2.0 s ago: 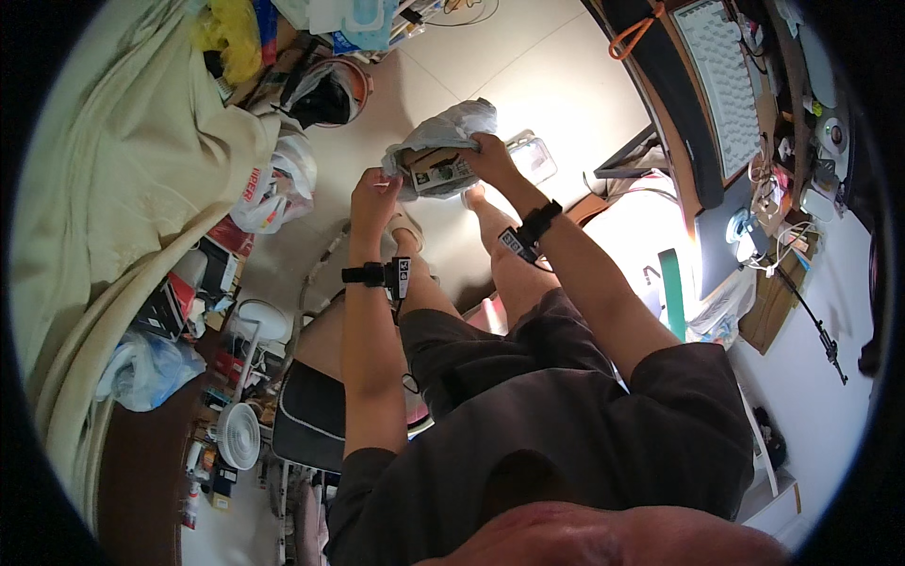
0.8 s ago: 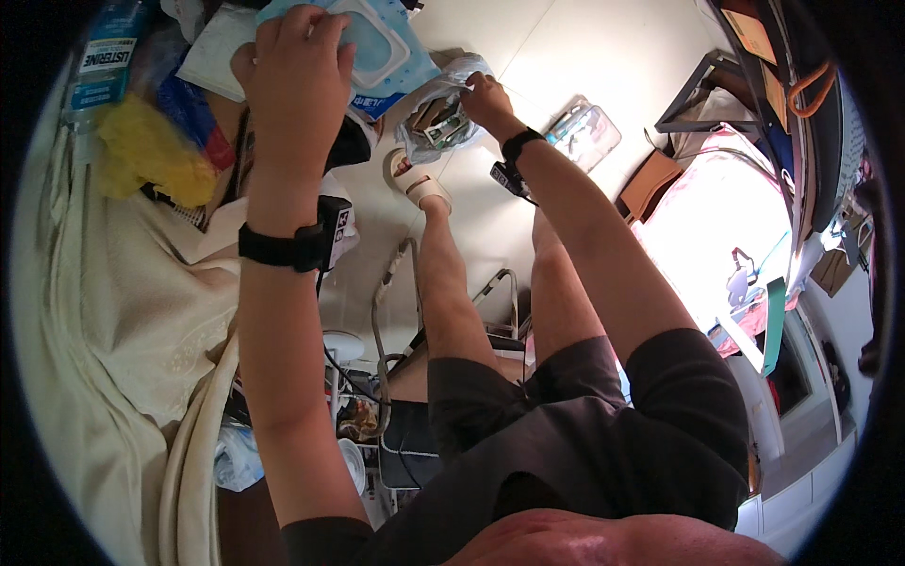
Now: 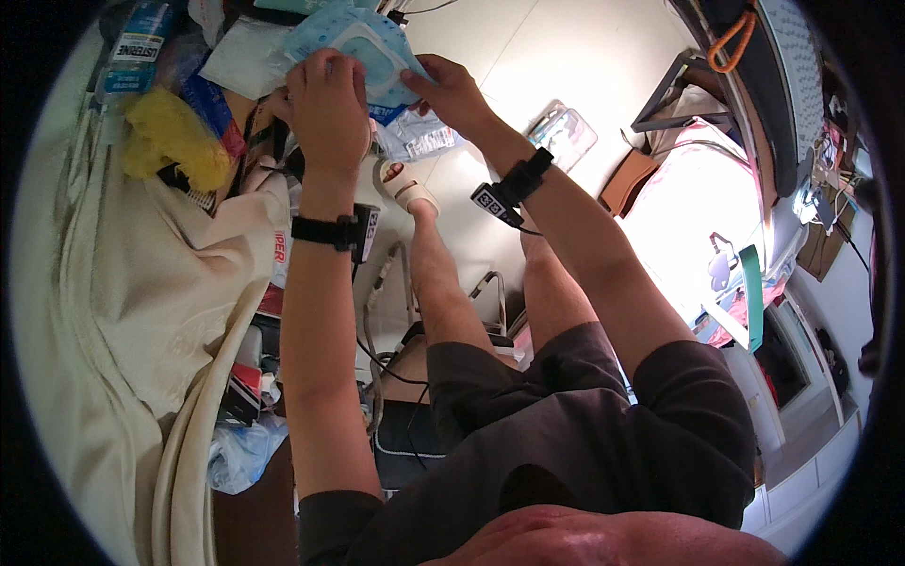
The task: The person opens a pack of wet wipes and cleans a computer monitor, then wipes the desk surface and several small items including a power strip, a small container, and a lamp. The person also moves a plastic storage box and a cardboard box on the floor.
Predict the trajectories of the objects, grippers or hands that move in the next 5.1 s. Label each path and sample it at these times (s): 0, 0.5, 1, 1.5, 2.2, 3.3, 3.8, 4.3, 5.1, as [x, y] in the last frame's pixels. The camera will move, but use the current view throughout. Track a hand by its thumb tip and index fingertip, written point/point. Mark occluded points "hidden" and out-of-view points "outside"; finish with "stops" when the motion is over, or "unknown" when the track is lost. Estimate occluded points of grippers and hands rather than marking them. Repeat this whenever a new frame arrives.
blue wet wipes pack: [368, 59] [399, 109] [416, 119] [454, 147] [393, 187] [444, 198] [464, 190] [475, 185] [480, 186]
left hand: [362, 78]/[353, 61] [398, 129]/[385, 117] [438, 176]/[435, 158] [463, 185]/[455, 179] [370, 236]/[378, 230] [416, 240]/[403, 237] [441, 259]/[394, 246] [434, 266]/[423, 252] [449, 283]/[439, 262]
right hand: [402, 75]/[399, 73] [452, 139]/[444, 130] [486, 169]/[480, 159] [499, 211]/[497, 194] [447, 212]/[443, 200] [447, 223]/[462, 216] [472, 203]/[484, 201] [466, 244]/[473, 212] [485, 237]/[577, 207]

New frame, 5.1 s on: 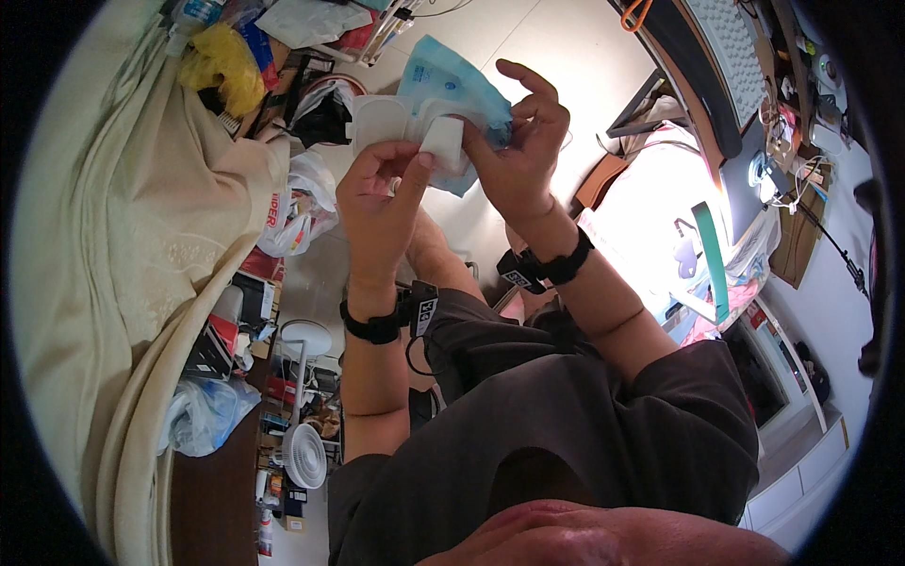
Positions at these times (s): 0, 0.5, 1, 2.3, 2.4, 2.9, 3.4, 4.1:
blue wet wipes pack: [452, 108] [447, 149] [456, 152] [414, 102] [418, 100] [460, 123] [449, 116] [461, 118]
white wet wipe: [443, 141] [438, 152] [433, 140] [414, 133] [421, 140] [349, 196] [380, 194] [434, 191]
left hand: [423, 158]/[418, 147] [418, 164]/[422, 153] [403, 168]/[404, 160] [423, 160]/[414, 138] [436, 164]/[425, 140] [356, 196]/[343, 171] [434, 161]/[430, 156] [475, 177]/[458, 138]
right hand: [451, 124]/[513, 99] [453, 159]/[449, 141] [464, 139]/[468, 127] [461, 129]/[436, 110] [461, 131]/[437, 119] [516, 99]/[521, 82] [500, 104]/[513, 89] [471, 141]/[460, 121]

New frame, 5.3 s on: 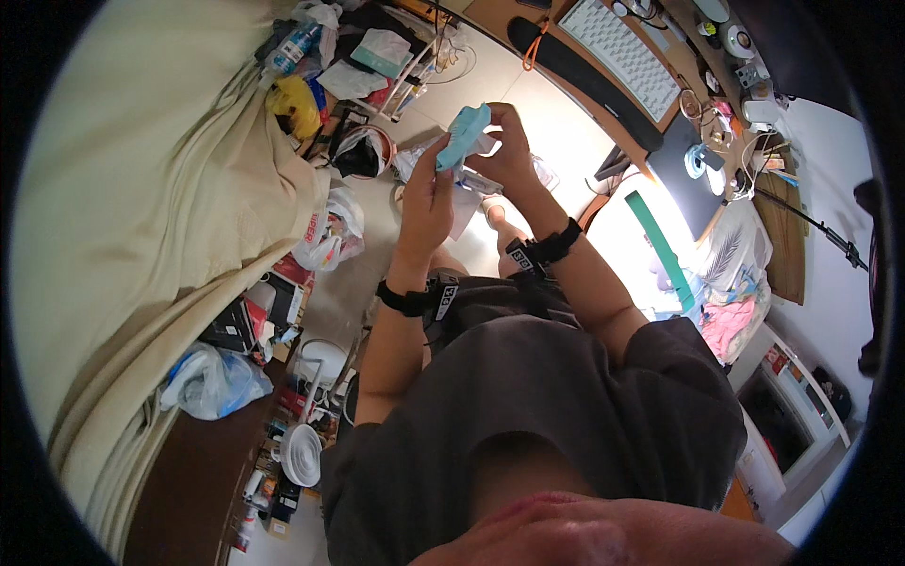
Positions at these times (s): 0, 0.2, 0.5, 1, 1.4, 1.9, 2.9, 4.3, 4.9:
blue wet wipes pack: [464, 140] [465, 147] [469, 165] [467, 174] [468, 180] [461, 176] [467, 174] [401, 206] [399, 195]
white wet wipe: [461, 209] [463, 221] [475, 234] [472, 247] [470, 257] [471, 269] [455, 273] [420, 295] [408, 275]
left hand: [447, 168]/[448, 142] [453, 169]/[455, 147] [461, 176]/[460, 157] [453, 195]/[435, 147] [494, 205]/[478, 178] [507, 234]/[488, 189] [479, 240]/[478, 200] [429, 263]/[433, 231] [418, 246]/[417, 216]
right hand: [460, 148]/[478, 127] [467, 166]/[473, 147] [480, 194]/[467, 173] [476, 220]/[466, 188] [480, 198]/[480, 166] [475, 210]/[466, 178] [485, 205]/[466, 183] [424, 232]/[406, 215] [404, 194]/[394, 165]

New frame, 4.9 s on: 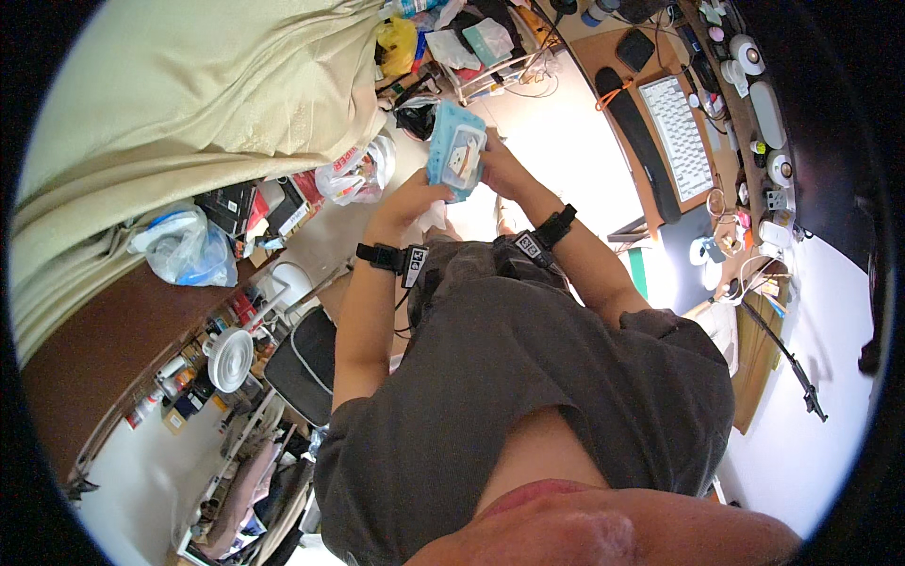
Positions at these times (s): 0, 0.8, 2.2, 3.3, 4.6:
blue wet wipes pack: [457, 150] [441, 76] [477, 29] stops
white wet wipe: [430, 216] [382, 177] [664, 254] [761, 236] hidden
left hand: [452, 195]/[461, 174] [395, 159]/[389, 154] [659, 262]/[675, 243] [774, 239]/[769, 231] unknown
right hand: [462, 150]/[463, 126] [442, 73]/[455, 62] [679, 247]/[659, 246] [769, 242]/[763, 226] unknown

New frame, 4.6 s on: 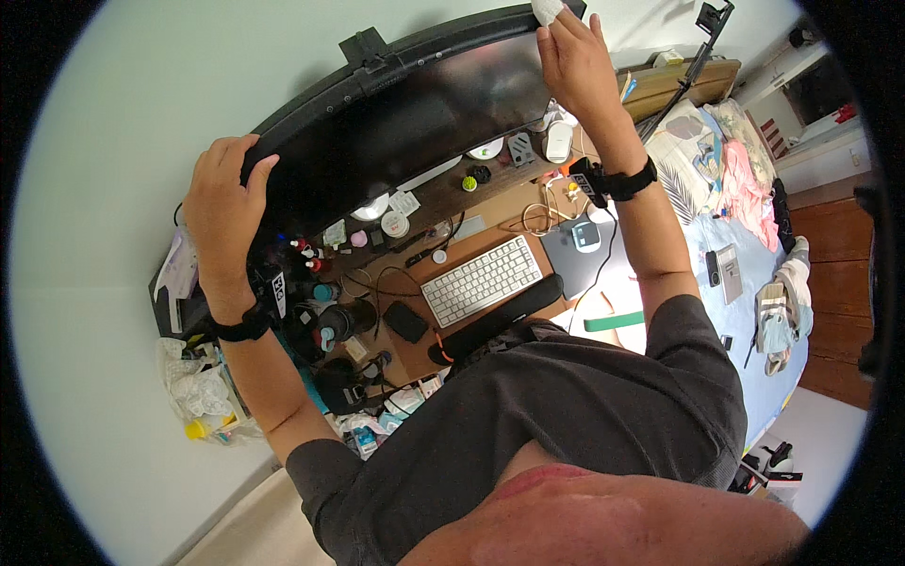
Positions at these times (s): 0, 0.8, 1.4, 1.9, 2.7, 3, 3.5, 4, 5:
white wet wipe: [547, 11] [359, 46] [307, 91] [442, 27] [330, 86] [343, 85] [273, 123] [304, 103] [442, 21]
left hand: [267, 155]/[252, 140] [278, 155]/[261, 141] [271, 153]/[257, 138] [277, 146]/[258, 131] [283, 146]/[243, 120] [272, 166]/[238, 145] [243, 181]/[222, 163] [245, 179]/[226, 165] [236, 180]/[219, 169]
right hand: [528, 28]/[530, 3] [371, 83]/[375, 76] [282, 155]/[274, 122] [425, 61]/[427, 50] [341, 123]/[316, 90] [361, 111]/[327, 84] [281, 176]/[248, 147] [323, 128]/[288, 114] [448, 28]/[456, 27]

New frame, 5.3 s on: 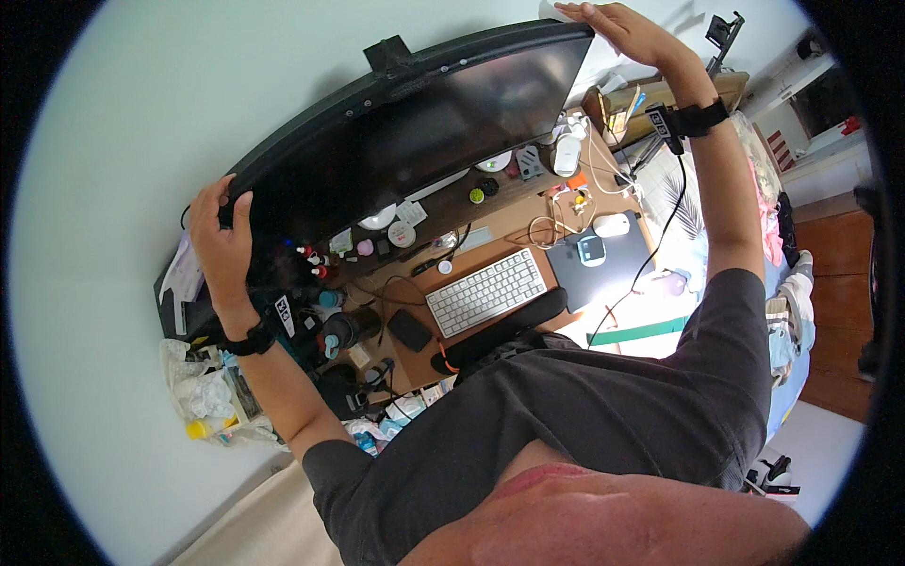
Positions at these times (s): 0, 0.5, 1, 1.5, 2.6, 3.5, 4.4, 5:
white wet wipe: [559, 11] [529, 17] [465, 35] [580, 18] [458, 218] [229, 182] [224, 169] [222, 161]
left hand: [245, 192]/[230, 179] [244, 196]/[231, 184] [238, 196]/[225, 185] [237, 196]/[220, 182] [492, 282]/[456, 233] [220, 201]/[221, 170] [212, 184]/[233, 149] [207, 173]/[228, 150]
right hand: [575, 8]/[562, 12] [520, 78]/[514, 25] [450, 94]/[452, 44] [593, 42]/[586, 25] [487, 212]/[483, 188] [564, 188]/[542, 161] [568, 39]/[543, 12] [600, 33]/[574, 13]

